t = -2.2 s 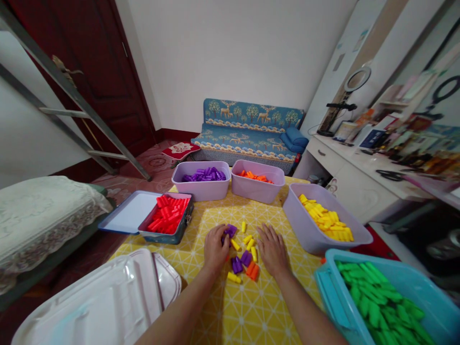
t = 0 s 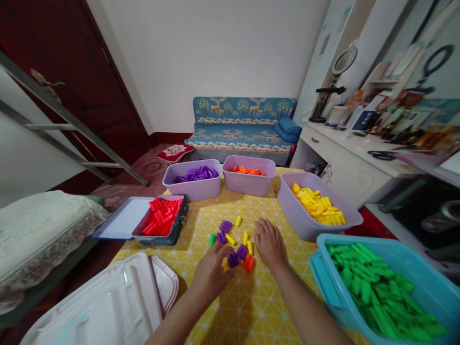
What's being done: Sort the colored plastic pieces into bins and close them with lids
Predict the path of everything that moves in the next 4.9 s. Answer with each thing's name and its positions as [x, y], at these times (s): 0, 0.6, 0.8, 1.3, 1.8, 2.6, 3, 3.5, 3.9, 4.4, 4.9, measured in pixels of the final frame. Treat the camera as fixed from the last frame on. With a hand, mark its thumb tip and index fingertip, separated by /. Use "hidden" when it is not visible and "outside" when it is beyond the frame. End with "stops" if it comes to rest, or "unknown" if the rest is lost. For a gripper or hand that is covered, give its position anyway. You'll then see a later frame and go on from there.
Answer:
purple plastic pieces: [233, 259] [229, 243] [227, 238] [224, 226] [203, 167] hidden hidden hidden hidden hidden hidden
purple plastic pieces: [242, 252] [242, 252] [242, 252] [242, 252] [242, 252] [242, 252] [242, 250] [241, 247] [227, 232] [202, 185] hidden
left hand: [231, 270]/[236, 251] [235, 243]/[241, 237] [235, 242]/[240, 237] [223, 223]/[228, 220] [206, 177]/[203, 169] [233, 231]/[237, 225] [248, 247]/[254, 245] [244, 250]/[253, 247] [236, 234]/[237, 233] [207, 180]/[206, 178] [208, 234]/[214, 221]

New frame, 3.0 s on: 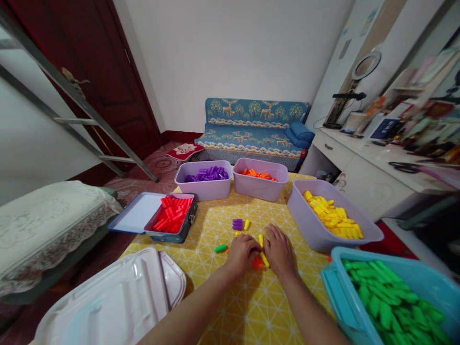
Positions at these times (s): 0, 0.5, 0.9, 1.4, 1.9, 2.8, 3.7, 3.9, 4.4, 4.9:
purple plastic pieces: [254, 251] [252, 253] [239, 236] [217, 186] hidden hidden hidden hidden hidden hidden
yellow plastic piece: [261, 240] [261, 240] [261, 240] [261, 240] [261, 240] [252, 217] hidden hidden hidden hidden
yellow plastic piece: [264, 260] [264, 260] [264, 260] [264, 260] [264, 260] [264, 260] hidden hidden [257, 244] [260, 242]
orange plastic pieces: [258, 264] [258, 264] [258, 264] [258, 264] [258, 264] [258, 264] [258, 264] [258, 264] [251, 249] [249, 248]
left hand: [256, 253]/[262, 251] [252, 255]/[261, 253] [245, 239]/[246, 237] [219, 181]/[217, 179] [216, 235]/[222, 222] unknown

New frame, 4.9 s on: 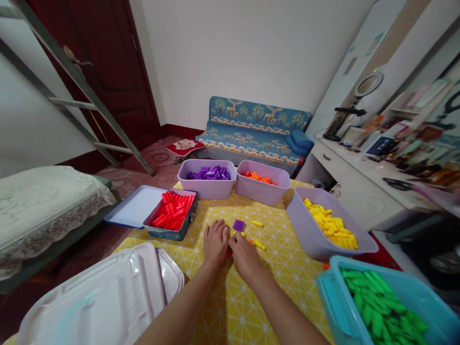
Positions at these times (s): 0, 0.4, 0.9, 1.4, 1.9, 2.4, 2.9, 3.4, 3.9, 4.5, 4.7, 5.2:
green plastic piece: [232, 253] [232, 256] [368, 263] hidden hidden hidden hidden hidden hidden hidden hidden hidden
yellow plastic piece: [259, 245] [259, 245] [259, 245] [259, 247] [273, 223] [322, 214] hidden hidden hidden hidden hidden hidden
yellow plastic piece: [242, 260] [242, 260] [242, 260] [242, 260] [242, 260] [242, 260] [242, 260] [242, 260] [242, 260] [240, 249] [240, 246] [238, 239]
left hand: [225, 229]/[229, 227] [224, 228]/[228, 225] [225, 228]/[229, 226] [226, 228]/[231, 228] [226, 228]/[230, 228] [226, 229]/[230, 229] [237, 237]/[238, 223] [239, 242]/[248, 243] [236, 236]/[244, 238] [244, 267]/[247, 263] [245, 256]/[247, 254] [237, 242]/[237, 242]
right hand: [235, 247]/[228, 245] [239, 256]/[232, 254] [356, 261]/[343, 254] [262, 249]/[260, 244] [274, 227]/[276, 227] [324, 213]/[316, 213] [265, 242]/[265, 230] stops

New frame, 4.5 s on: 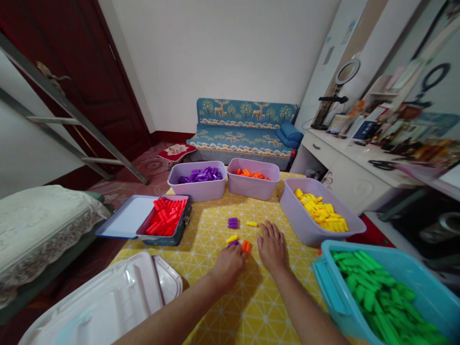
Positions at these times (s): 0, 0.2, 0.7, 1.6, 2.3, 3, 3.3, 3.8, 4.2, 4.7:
yellow plastic piece: [237, 247] [236, 244] [234, 237] [244, 225] hidden hidden hidden hidden hidden hidden
purple plastic pieces: [233, 223] [233, 223] [233, 223] hidden hidden hidden [234, 222] [232, 231] [215, 194] hidden
left hand: [242, 264]/[245, 259] [241, 252]/[243, 251] [233, 240]/[234, 240] [247, 232]/[248, 228] [251, 220]/[257, 212] [242, 234]/[247, 236] [232, 233]/[241, 227] [231, 233]/[237, 230] [219, 188]/[219, 192] [218, 276]/[228, 245]

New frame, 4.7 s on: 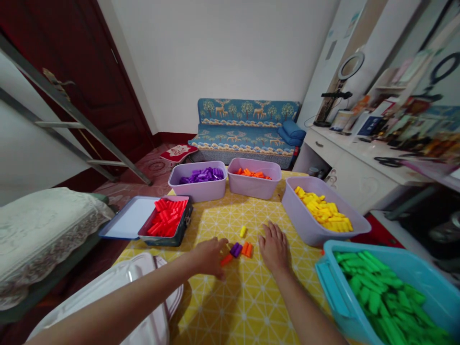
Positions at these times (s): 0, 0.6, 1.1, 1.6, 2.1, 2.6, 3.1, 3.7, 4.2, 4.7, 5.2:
orange plastic pieces: [247, 250] [247, 250] [247, 250] [246, 251] [254, 223] hidden hidden hidden hidden hidden hidden
yellow plastic piece: [243, 232] [243, 232] [243, 232] [243, 232] [243, 232] [243, 232] [231, 225] [277, 197] hidden hidden hidden
purple plastic pieces: [236, 250] [236, 250] [236, 250] [236, 250] [236, 250] [236, 250] [236, 250] [236, 250] [236, 250] [249, 241] [253, 242]
orange plastic piece: [227, 260] [237, 233] [235, 236] [235, 232] stops
left hand: [219, 276]/[228, 245] [232, 234]/[235, 229] [229, 227]/[229, 241] [232, 232]/[234, 232] stops
right hand: [262, 235]/[264, 225] [263, 235]/[263, 225] [263, 235]/[263, 225] [248, 252]/[244, 242] [255, 224]/[252, 221] [252, 238]/[250, 230] [242, 229]/[234, 224] [280, 204]/[283, 200] [302, 204]/[297, 202] [249, 245]/[244, 237] [257, 239]/[256, 235]

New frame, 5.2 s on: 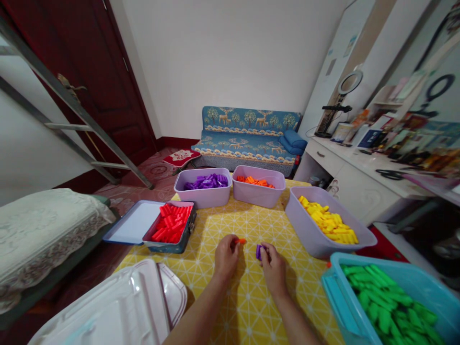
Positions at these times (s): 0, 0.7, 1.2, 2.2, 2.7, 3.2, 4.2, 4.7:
orange plastic piece: [241, 241] [241, 242] [241, 244] [241, 243] [243, 242] [244, 248] [244, 248] [271, 190]
right hand: [263, 248]/[261, 245] [263, 251]/[263, 243] [262, 253]/[260, 244] [242, 194]/[240, 187] [248, 250]/[246, 236] [245, 249]/[242, 248] [247, 249]/[243, 246] [269, 198]/[268, 199]

